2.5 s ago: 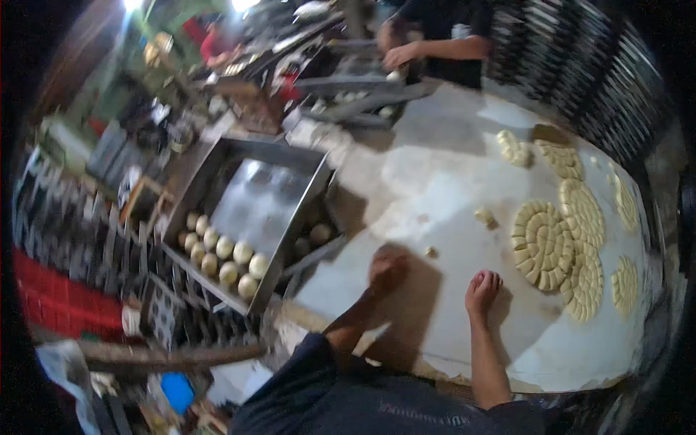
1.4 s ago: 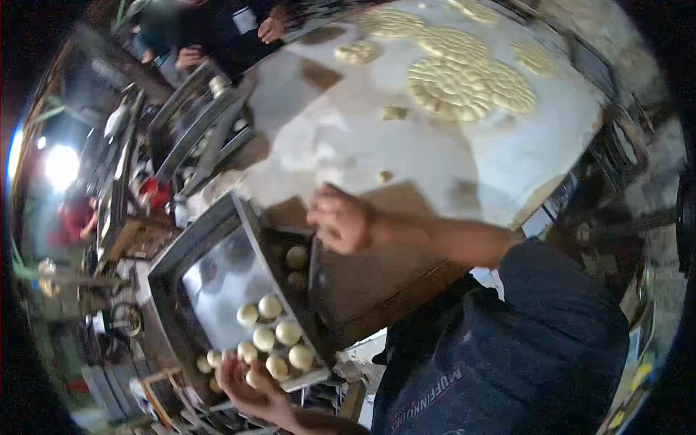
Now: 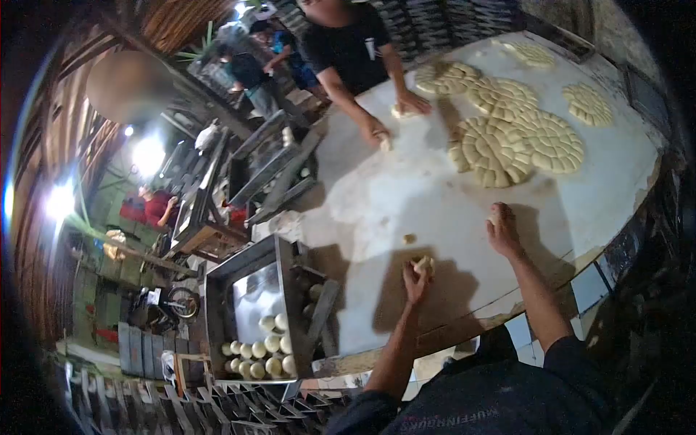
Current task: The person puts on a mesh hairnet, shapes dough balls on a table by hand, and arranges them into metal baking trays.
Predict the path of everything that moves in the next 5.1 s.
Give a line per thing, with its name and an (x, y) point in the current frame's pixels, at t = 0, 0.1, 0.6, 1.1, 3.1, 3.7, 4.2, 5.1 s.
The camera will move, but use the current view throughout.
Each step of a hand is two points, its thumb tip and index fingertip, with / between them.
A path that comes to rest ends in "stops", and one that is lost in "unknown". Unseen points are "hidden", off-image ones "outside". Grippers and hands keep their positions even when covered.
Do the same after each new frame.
dough ball: (423, 266) (399, 291) (367, 304) (382, 315) (242, 333) stops
dough ball: (495, 219) (490, 231) (509, 251) (498, 239) (254, 333) stops
dough ball: hidden hidden hidden hidden hidden (477, 185) (455, 255) (384, 289)
left hand: (425, 270)/(415, 260) (405, 289)/(398, 280) (393, 304)/(380, 294) (374, 306)/(380, 298) (390, 322)/(371, 304) (494, 165)/(485, 161) (467, 255)/(454, 247) (412, 284)/(395, 277)
right hand: (488, 221)/(492, 214) (483, 231)/(485, 225) (499, 257)/(500, 252) (492, 242)/(492, 237) (372, 254)/(377, 252) (530, 221)/(532, 219) (498, 245)/(500, 246) (492, 246)/(498, 239)

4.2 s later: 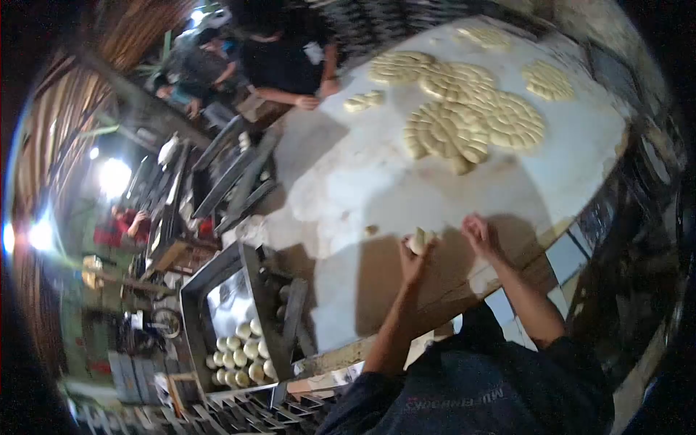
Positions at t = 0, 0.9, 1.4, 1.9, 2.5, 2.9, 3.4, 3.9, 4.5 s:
dough ball: (420, 240) (349, 281) (347, 283) (340, 282) (249, 363) (207, 350) hidden hidden (205, 340)
dough ball: hidden (469, 227) (449, 216) (442, 201) (378, 235) (208, 336) hidden hidden (213, 339)
dough ball: hidden hidden hidden hidden hidden hidden hidden (410, 146) (406, 228)
left hand: (430, 240)/(416, 233) (378, 274)/(360, 269) (362, 273)/(355, 271) (341, 276)/(345, 273) (240, 370)/(225, 353) (201, 344)/(193, 336) (225, 247)/(217, 215) (418, 135)/(402, 147) (394, 224)/(402, 222)
right hand: (461, 226)/(464, 227) (455, 228)/(460, 220) (440, 216)/(440, 212) (433, 194)/(434, 190) (359, 236)/(361, 239) (204, 345)/(199, 339) (277, 289)/(275, 283) (509, 211)/(511, 207) (475, 222)/(481, 227)

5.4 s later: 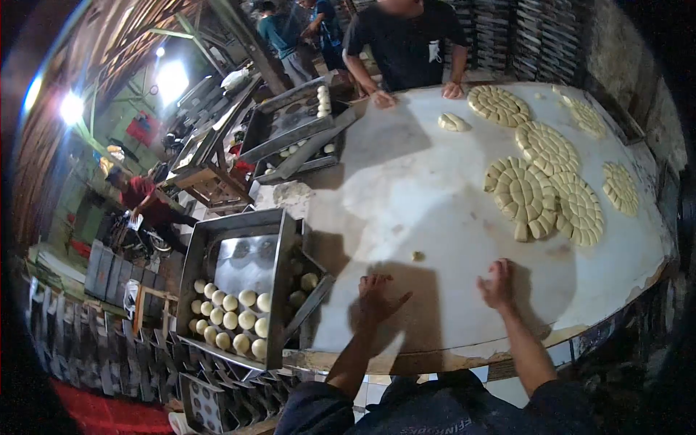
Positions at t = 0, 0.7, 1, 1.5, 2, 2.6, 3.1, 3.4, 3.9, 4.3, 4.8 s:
dough ball: (376, 294) (399, 310) (378, 279) (377, 303) (375, 300) (459, 308) (391, 307) (422, 324) (410, 319) (416, 299) (234, 282)
dough ball: (493, 283) (488, 299) (490, 254) (424, 254) (411, 294) (488, 295) (510, 293) (494, 316) (504, 295) (487, 280) (375, 273)
small dough scrap: (418, 257) (418, 257) (418, 257) (403, 274) (382, 295) hidden hidden hidden hidden hidden hidden
left hand: (410, 298)/(395, 286) (414, 306)/(409, 299) (395, 274)/(388, 273) (385, 302)/(384, 292) (381, 299)/(387, 294) (472, 301)/(469, 304) (415, 304)/(409, 289) (429, 318)/(426, 309) (425, 311)/(422, 300) (406, 289)/(405, 287) (238, 291)/(235, 272)
right hand: (480, 283)/(491, 277) (486, 285)/(487, 279) (484, 245)/(488, 245) (403, 256)/(408, 251) (387, 300)/(388, 292) (487, 285)/(491, 286) (507, 294)/(513, 286) (496, 312)/(498, 307) (504, 290)/(504, 285) (485, 275)/(484, 268) (355, 277)/(354, 268)

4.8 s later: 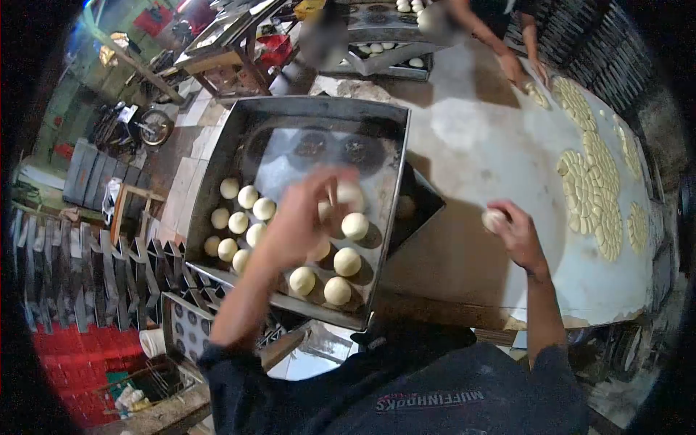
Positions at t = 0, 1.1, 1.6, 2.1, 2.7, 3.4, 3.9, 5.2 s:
dough ball: (346, 196) hidden hidden (331, 180) stops
dough ball: (493, 220) hidden hidden (360, 195) stops
dough ball: hidden (571, 221) (565, 230) (487, 270) (484, 241) (502, 263) (482, 239) (562, 271)
dough ball: hidden (580, 227) (581, 226) (544, 278) (549, 261) (540, 271) (545, 246) (578, 281)
left hand: (351, 212)/(356, 182) (567, 228)/(560, 216) (567, 224)/(566, 226) (488, 271)/(489, 262) (506, 249)/(497, 231) (509, 261)/(508, 254) (466, 262)/(465, 258) (571, 271)/(571, 266)
right hand: (498, 223)/(493, 212) (582, 273)/(582, 274) (585, 226)/(584, 228) (554, 278)/(548, 274) (547, 258)/(554, 253) (544, 266)/(546, 261) (546, 240)/(548, 240) (580, 265)/(582, 272)

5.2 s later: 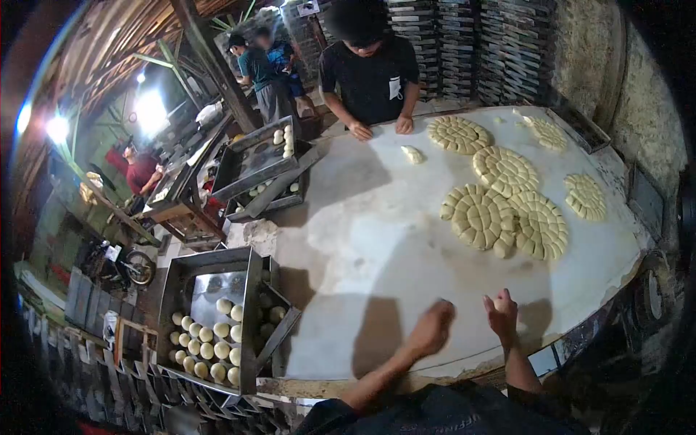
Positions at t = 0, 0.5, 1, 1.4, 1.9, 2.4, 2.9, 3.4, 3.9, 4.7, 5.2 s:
dough ball: (437, 320) (361, 358) (360, 351) (386, 364) (232, 288) (240, 292) stops
dough ball: (499, 310) (487, 330) (486, 316) (469, 325) (294, 283) (242, 271) stops
dough ball: hidden hidden hidden hidden hidden hidden hidden (462, 249) (395, 342) (385, 327) (379, 324)
dough ball: hidden hidden hidden hidden hidden hidden hidden hidden (415, 335) (453, 325) (452, 320)
left hand: (448, 315)/(449, 310) (382, 360)/(381, 341) (372, 340)/(373, 330) (392, 353)/(392, 342) (238, 292)/(227, 272) (266, 300)/(264, 261) (465, 242)/(452, 235) (467, 247)/(441, 247) (398, 341)/(398, 332) (399, 322)/(392, 318) (388, 319)/(383, 315)
right hand: (484, 298)/(495, 301) (484, 331)/(488, 325) (480, 314)/(482, 310) (456, 322)/(459, 319) (269, 289)/(266, 271) (335, 279)/(337, 278) (519, 311)/(523, 309) (521, 306)/(525, 307) (405, 344)/(422, 335) (449, 322)/(452, 315) (449, 315)/(450, 311)

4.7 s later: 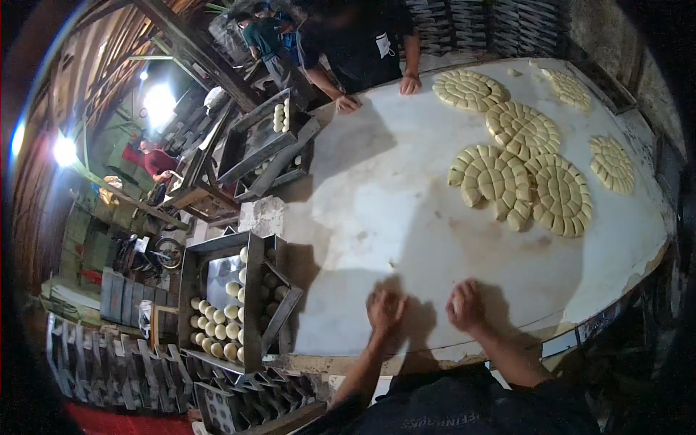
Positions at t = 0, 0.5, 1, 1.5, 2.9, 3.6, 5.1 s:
dough ball: (386, 306) (383, 301) (370, 301) (211, 284) hidden (234, 272) (234, 272)
dough ball: (461, 303) (461, 298) (476, 267) (349, 256) hidden (234, 257) (234, 257)
dough ball: hidden hidden hidden hidden (449, 176) (393, 313) (341, 325)
dough ball: hidden hidden hidden hidden hidden (420, 317) (497, 275)
left hand: (401, 301)/(393, 295) (392, 295)/(388, 291) (372, 297)/(368, 290) (223, 288)/(216, 270) (464, 172)/(454, 175) (390, 311)/(393, 306) (358, 314)/(351, 306)
right hand: (452, 303)/(456, 296) (453, 295)/(455, 291) (458, 266)/(461, 264) (315, 267)/(317, 256) (529, 263)/(534, 261) (410, 314)/(427, 307) (490, 270)/(491, 266)

